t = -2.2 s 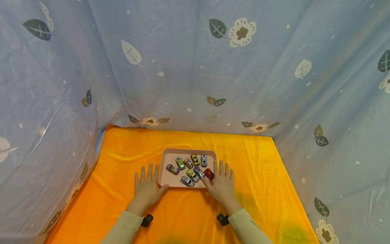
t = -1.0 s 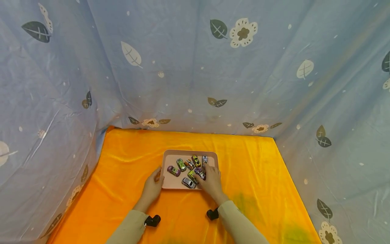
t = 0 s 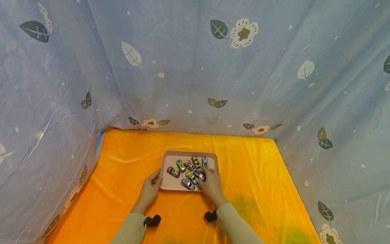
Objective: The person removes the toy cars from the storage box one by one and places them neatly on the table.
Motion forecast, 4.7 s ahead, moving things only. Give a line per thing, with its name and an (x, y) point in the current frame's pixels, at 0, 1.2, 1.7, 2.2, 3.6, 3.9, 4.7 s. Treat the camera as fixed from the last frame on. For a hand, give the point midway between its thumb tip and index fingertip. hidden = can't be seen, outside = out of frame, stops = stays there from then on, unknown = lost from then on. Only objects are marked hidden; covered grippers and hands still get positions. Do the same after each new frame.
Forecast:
purple and white toy car: (200, 174) (227, 166) (232, 165) stops
right hand: (201, 173) (227, 166) (234, 165) (233, 167) (205, 164) (197, 167) (192, 174)

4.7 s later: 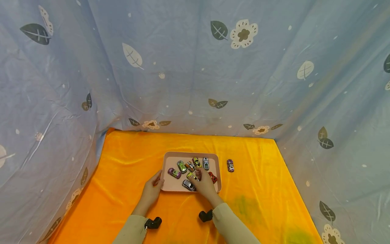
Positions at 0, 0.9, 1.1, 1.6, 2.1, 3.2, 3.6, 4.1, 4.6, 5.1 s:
lime yellow and white toy car: (193, 177) (195, 175) (200, 171) (223, 164) (240, 165) stops
right hand: (193, 174) (194, 176) (200, 172) (222, 165) (241, 165) (240, 165) (240, 165) (241, 164) (226, 162) (205, 168)

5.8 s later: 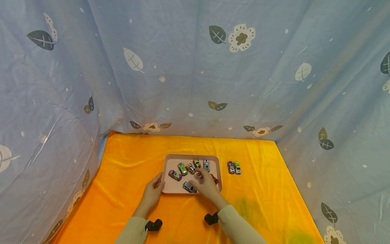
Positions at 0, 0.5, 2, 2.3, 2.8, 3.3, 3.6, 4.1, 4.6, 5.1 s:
silver toy car: (190, 188) (189, 188) (195, 182) (201, 177) (222, 170) (239, 168) (247, 168) stops
right hand: (193, 177) (190, 180) (193, 184) (200, 177) (220, 168) (239, 167) (248, 166) stops

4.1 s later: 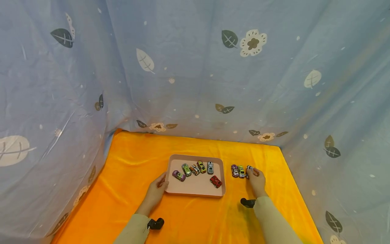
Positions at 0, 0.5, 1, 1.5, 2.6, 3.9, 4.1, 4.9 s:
right hand: (253, 170) (251, 170) (251, 169) (251, 170) (252, 169) (215, 162) (214, 164) (211, 167)

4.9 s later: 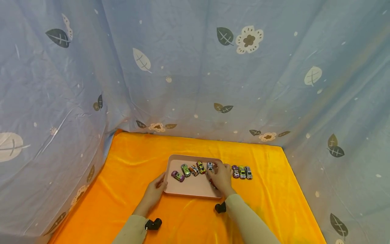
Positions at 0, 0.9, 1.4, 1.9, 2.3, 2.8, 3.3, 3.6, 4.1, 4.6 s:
light blue and white toy car: (211, 167) (211, 166) (221, 165) (238, 167) (252, 170) stops
right hand: (210, 167) (212, 168) (223, 168) (240, 171) (255, 173) (260, 176) stops

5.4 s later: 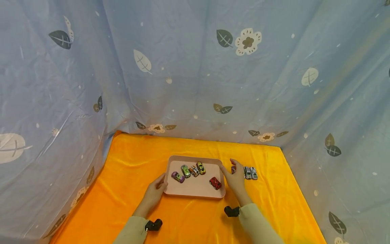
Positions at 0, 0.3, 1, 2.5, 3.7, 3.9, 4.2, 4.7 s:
yellow and black toy car: (201, 168) (201, 168) (201, 167) (201, 166) (205, 161) (211, 161) (225, 162) (251, 167)
right hand: (227, 164) (213, 163) (205, 166) (204, 171) (206, 166) (213, 165) (227, 168) (253, 172)

